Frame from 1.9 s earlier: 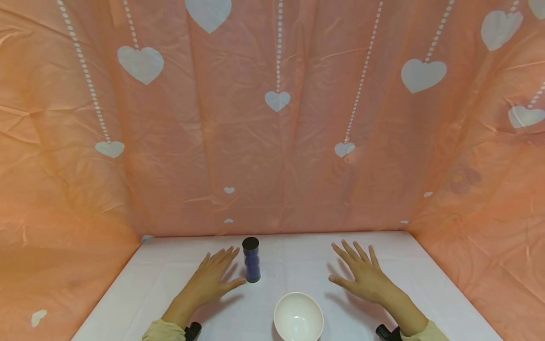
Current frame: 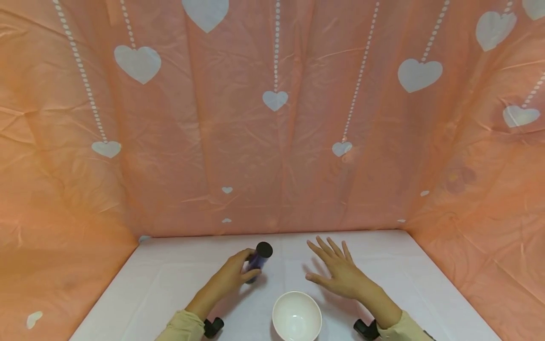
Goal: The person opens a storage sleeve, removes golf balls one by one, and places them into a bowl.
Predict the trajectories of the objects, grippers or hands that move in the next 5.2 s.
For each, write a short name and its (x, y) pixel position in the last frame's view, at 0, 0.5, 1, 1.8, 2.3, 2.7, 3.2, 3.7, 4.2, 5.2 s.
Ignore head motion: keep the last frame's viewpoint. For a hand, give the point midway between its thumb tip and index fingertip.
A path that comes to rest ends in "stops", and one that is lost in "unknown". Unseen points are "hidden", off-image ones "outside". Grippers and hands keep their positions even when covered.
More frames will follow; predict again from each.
clear plastic storage sleeve: (256, 265) (259, 263) (264, 266) (268, 271) (269, 274) stops
black sleeve cap: (264, 250) (274, 251) (281, 254) (288, 265) (290, 268) stops
blue golf ball: (261, 258) (267, 257) (273, 259) (279, 267) (281, 271) stops
blue golf ball: (255, 266) (259, 264) (261, 267) (265, 272) (267, 275) stops
left hand: (256, 263) (260, 265) (264, 268) (269, 274) stops
right hand: (304, 260) (295, 260) (289, 259) (286, 264) (286, 268) (288, 269) stops

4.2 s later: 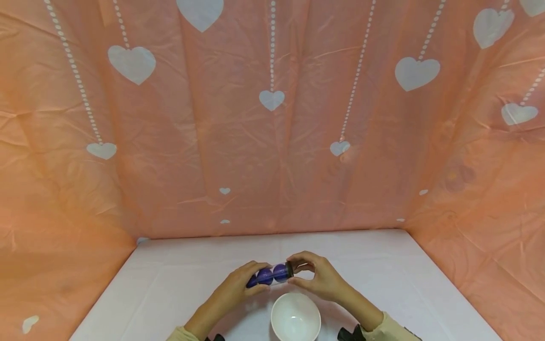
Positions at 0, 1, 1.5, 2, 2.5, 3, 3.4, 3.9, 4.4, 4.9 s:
black sleeve cap: (290, 270) (292, 271) (293, 270) (296, 265) (306, 268) (314, 274) (318, 278) (322, 279) (325, 282) (326, 283)
right hand: (284, 272) (287, 273) (288, 273) (290, 266) (301, 269) (309, 276) (313, 280) (317, 282) (322, 285) (324, 285)

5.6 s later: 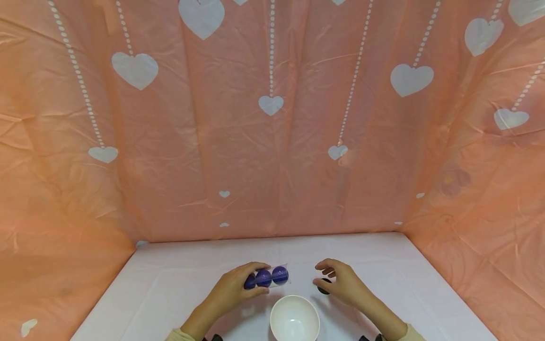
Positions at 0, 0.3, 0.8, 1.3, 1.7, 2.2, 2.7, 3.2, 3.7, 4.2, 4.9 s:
blue golf ball: (280, 276) (280, 277) (280, 278) (281, 279) (280, 279) (280, 280) (279, 280) (285, 282) (292, 283) stops
blue golf ball: (263, 278) (263, 279) (263, 279) (263, 279) (262, 280) (262, 280) (261, 281) (267, 281) (274, 281) stops
right hand: (311, 277) (303, 274) (291, 276) (286, 279) (285, 281) (284, 282) (283, 282) (283, 283) (286, 284) stops

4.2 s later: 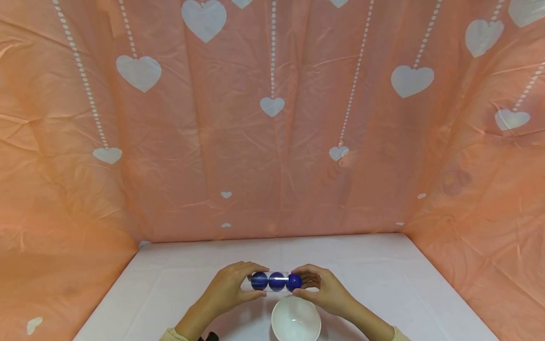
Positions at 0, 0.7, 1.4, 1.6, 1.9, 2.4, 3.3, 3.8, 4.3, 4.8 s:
blue golf ball: (294, 282) (295, 281) (300, 293) (300, 296) (298, 329) stops
right hand: (288, 285) (290, 284) (296, 296) (296, 301) (298, 301) (297, 301) (288, 283) (284, 283) stops

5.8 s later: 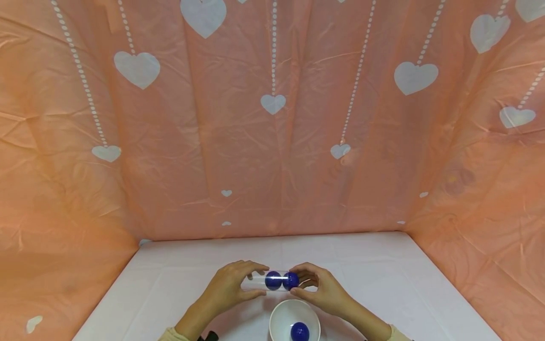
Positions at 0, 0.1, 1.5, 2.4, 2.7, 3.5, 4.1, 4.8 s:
blue golf ball: (290, 280) (291, 280) (294, 282) (297, 297) (297, 301) (286, 326) stops
blue golf ball: (273, 280) (274, 280) (277, 282) (270, 281) (264, 280) (244, 282) stops
right hand: (286, 283) (286, 283) (290, 284) (294, 299) (294, 303) (296, 307) (292, 288) (287, 284)

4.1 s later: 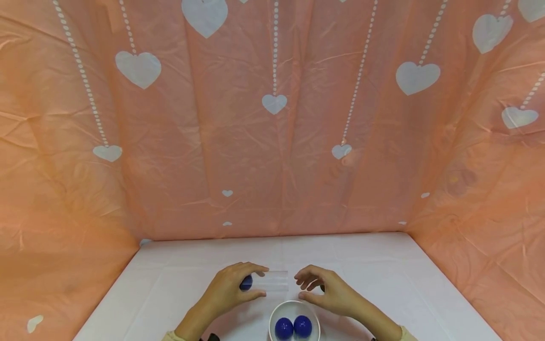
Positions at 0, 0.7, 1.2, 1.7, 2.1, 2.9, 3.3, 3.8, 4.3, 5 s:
blue golf ball: (246, 282) (246, 283) (248, 284) (254, 283) (266, 283) (290, 284) (292, 283) (292, 282) (296, 288) (302, 305)
right hand: (293, 289) (287, 285) (286, 285) (286, 285) (286, 286) (286, 285) (287, 284) (288, 283) (292, 290) (299, 307)

